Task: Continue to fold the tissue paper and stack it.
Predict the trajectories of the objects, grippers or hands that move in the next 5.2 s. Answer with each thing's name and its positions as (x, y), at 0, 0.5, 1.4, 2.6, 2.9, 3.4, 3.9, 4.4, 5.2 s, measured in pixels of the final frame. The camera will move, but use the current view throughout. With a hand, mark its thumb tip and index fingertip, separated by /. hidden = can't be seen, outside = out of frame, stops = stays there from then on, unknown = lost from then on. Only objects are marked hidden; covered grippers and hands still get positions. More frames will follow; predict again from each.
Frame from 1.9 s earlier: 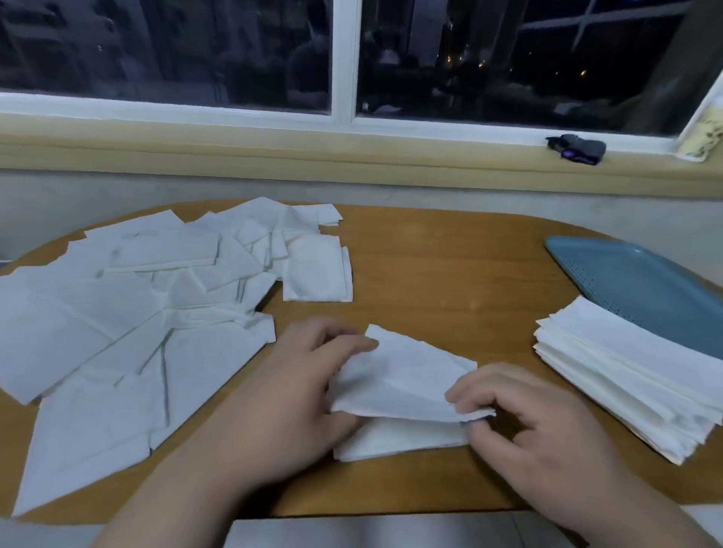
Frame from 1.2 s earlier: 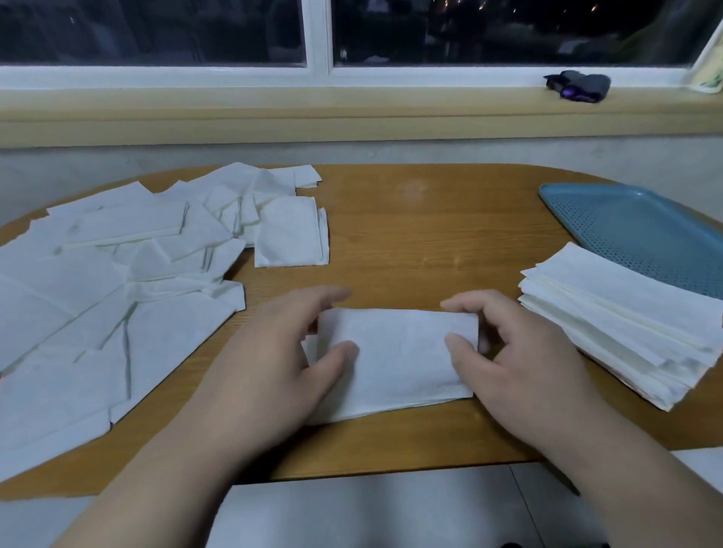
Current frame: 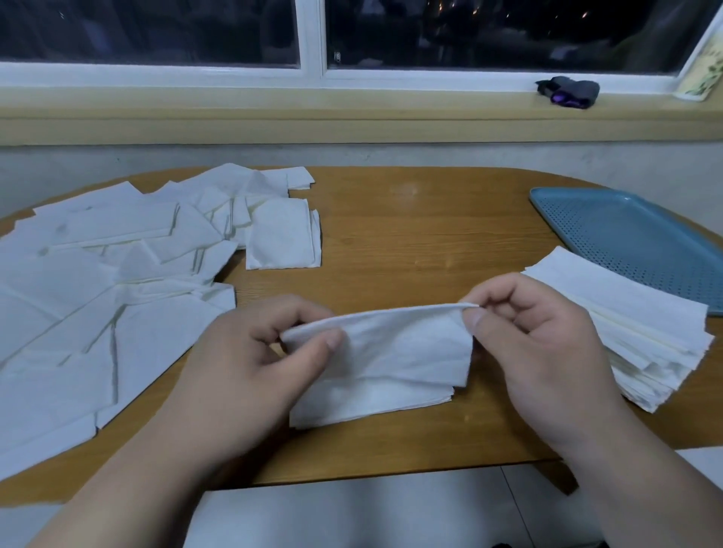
white folded tissue: (384, 345) (364, 369) (404, 347) (531, 333) (498, 283) (476, 266) stops
thin stack of white tissues: (367, 403) (367, 403) (405, 383) (591, 385) (536, 318) hidden hidden hidden hidden
thick stack of folded tissues: (627, 316) (627, 316) (627, 316) (545, 286) (544, 254) (559, 258) stops
white folded tissue: (280, 234) (280, 234) (280, 234) (280, 234) (280, 234) (280, 234) (280, 234) (271, 218) (373, 329)
left hand: (343, 339)/(346, 341) (314, 339)/(302, 357) (374, 367)/(368, 353) (531, 368)/(510, 332) (480, 303)/(490, 277) (412, 311)/(411, 289) (274, 286)/(274, 272) (237, 271)/(240, 261) (336, 326)/(331, 255)
right hand: (461, 308)/(460, 312) (421, 318)/(415, 324) (427, 362)/(417, 347) (610, 350)/(583, 289) (588, 301)/(572, 246) (520, 318)/(480, 272) (291, 273)/(288, 251) (268, 241)/(265, 252) (381, 293)/(377, 305)

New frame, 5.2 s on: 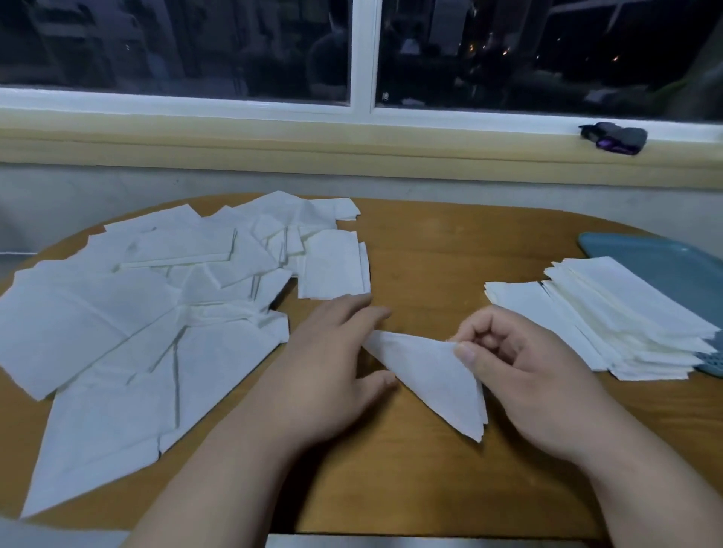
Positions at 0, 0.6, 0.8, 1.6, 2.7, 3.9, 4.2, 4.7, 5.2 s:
white folded tissue: (435, 376) (423, 410) (420, 425) (440, 419) (423, 455) stops
white folded tissue: (331, 264) (331, 264) (331, 264) (331, 264) (331, 264) (333, 265) (338, 253) (434, 331) (444, 424)
left hand: (399, 370)/(395, 297) (420, 377)/(434, 360) (416, 383)/(432, 363) (384, 391)/(392, 392) (327, 351)/(324, 337) (320, 322)/(316, 318) (322, 317)/(318, 314) (380, 302)/(372, 259) (403, 392)/(417, 375)
right hand: (452, 342)/(450, 356) (499, 356)/(490, 319) (467, 424)/(452, 354) (482, 385)/(469, 373) (381, 321)/(379, 310) (368, 279)/(369, 282) (369, 250)/(374, 255) (466, 337)/(478, 315) (489, 388)/(473, 361)

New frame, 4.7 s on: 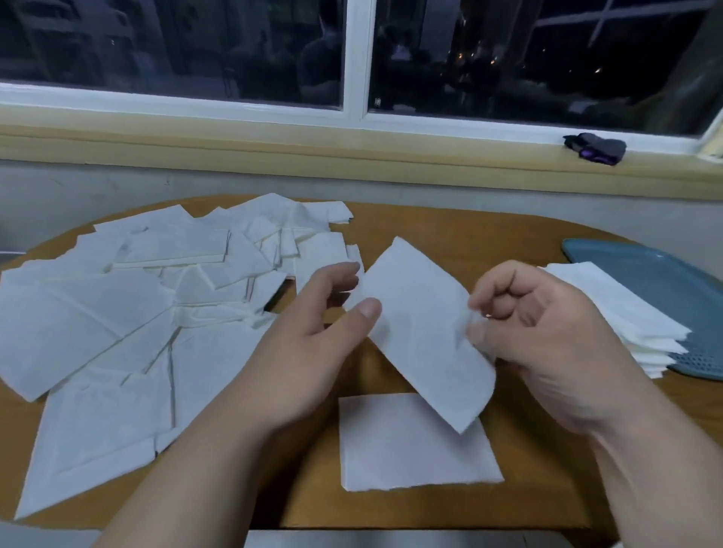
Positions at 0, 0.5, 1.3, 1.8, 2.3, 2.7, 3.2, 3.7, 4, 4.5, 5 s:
white folded tissue: (427, 330) (438, 421) (418, 442) (406, 447) (406, 447) (406, 447) (406, 447) (406, 447) (406, 447) (406, 447) hidden
white folded tissue: (322, 254) (322, 254) (322, 254) (322, 254) (321, 268) (324, 267) (349, 248) (409, 374) (419, 424) (409, 419) (398, 430)
left hand: (376, 302)/(368, 261) (397, 389)/(410, 373) (370, 405)/(374, 394) (326, 316)/(322, 311) (311, 304)/(310, 306) (309, 305)/(308, 310) (317, 305)/(315, 311) (374, 381)/(382, 315) (360, 419)/(393, 419) (346, 428)/(381, 419) (341, 451)/(369, 450)
right hand: (457, 336)/(469, 315) (478, 385)/(463, 359) (454, 385)/(440, 379) (345, 281)/(363, 291) (349, 279)/(358, 278) (348, 273)/(357, 273) (369, 247)/(374, 249) (469, 383)/(450, 386) (481, 431)/(467, 440) (466, 427)/(453, 441) (463, 434)/(445, 448)

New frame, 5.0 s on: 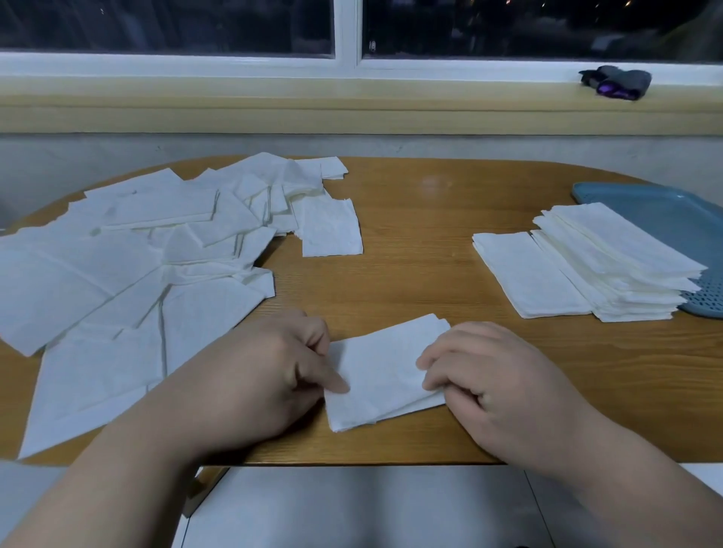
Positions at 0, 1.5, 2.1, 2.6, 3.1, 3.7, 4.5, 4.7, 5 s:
white folded tissue: (382, 371) (366, 398) (366, 398) hidden hidden hidden hidden hidden hidden
white folded tissue: (331, 227) (321, 219) (418, 351) (401, 374) (387, 377) (345, 386) stops
white folded tissue: (99, 364) (99, 364) (99, 364) (99, 364) (99, 364) (104, 363) (110, 361) (138, 353) (258, 348)
left hand: (327, 393)/(354, 391) (287, 265)/(295, 265) (370, 329)/(375, 304) (360, 338)/(359, 316) (349, 349)/(345, 310) (133, 378)/(145, 345) (69, 361)/(85, 333) (97, 340)/(116, 303) (225, 315)/(223, 250)
right hand: (451, 374)/(432, 388) (331, 233)/(333, 245) (468, 295)/(477, 311) (431, 322)/(429, 299) (426, 323)/(425, 297) (176, 376)/(191, 366) (154, 344)/(164, 351) (186, 322)/(189, 328) (317, 332)/(290, 319)

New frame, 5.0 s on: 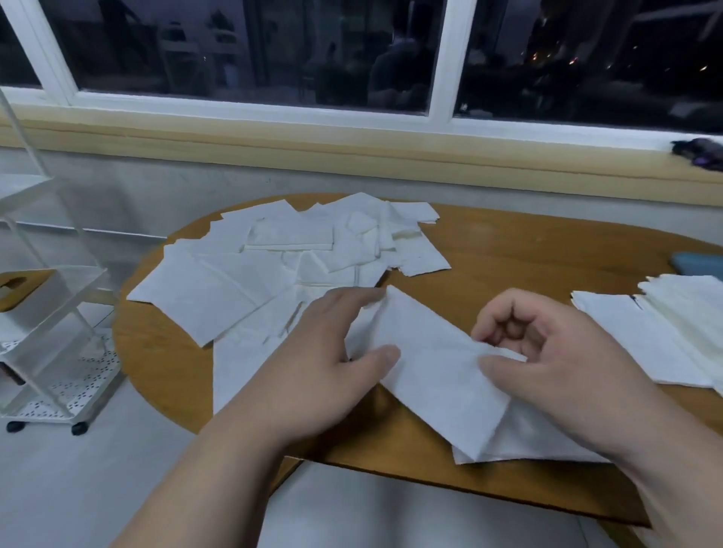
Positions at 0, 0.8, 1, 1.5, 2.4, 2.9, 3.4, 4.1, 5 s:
white folded tissue: (435, 371) (520, 409) (512, 412) (507, 418) (658, 348) (647, 333) (633, 328) stops
white folded tissue: (327, 330) (327, 330) (327, 330) (327, 330) hidden hidden hidden hidden (312, 335)
left hand: (400, 339)/(396, 284) (485, 378)/(496, 346) (480, 385)/(488, 356) (488, 398)/(475, 359) (629, 292)/(613, 257) (621, 295)/(616, 265) (615, 285)/(607, 272) (449, 336)/(441, 323) (256, 328)/(272, 307)
right hand: (477, 365)/(471, 351) (563, 372)/(550, 348) (558, 376)/(537, 346) (539, 390)/(519, 351) (719, 356)/outside (707, 342)/outside (694, 353)/(675, 348) (489, 357)/(477, 342) (323, 340)/(314, 330)

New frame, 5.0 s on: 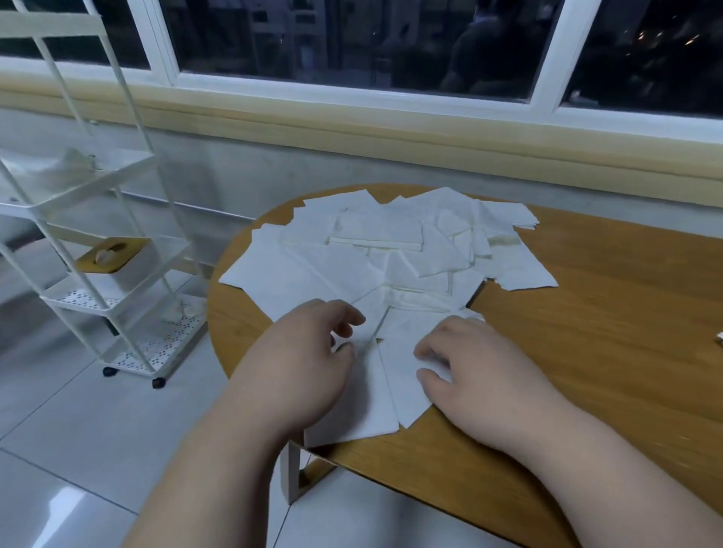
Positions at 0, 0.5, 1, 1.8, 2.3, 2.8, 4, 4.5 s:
white folded tissue: (416, 356) (530, 455) (675, 520) outside outside outside hidden hidden
white folded tissue: (359, 401) (359, 401) (359, 401) (359, 401) (361, 409) (575, 462) (612, 472) (617, 474)
left hand: (348, 335)/(366, 314) (469, 404)/(497, 387) (558, 461)/(560, 436) (469, 419)/(489, 419) (310, 376)/(364, 375) (526, 448)/(498, 431) (566, 419)/(555, 372) (550, 361)/(536, 340)
right hand: (416, 357)/(404, 342) (563, 452)/(541, 465) (627, 515)/(596, 514) (554, 494)/(541, 489) (361, 494)/(365, 462) (632, 463)/(625, 478) (672, 456)/(662, 399) (564, 295)/(568, 292)

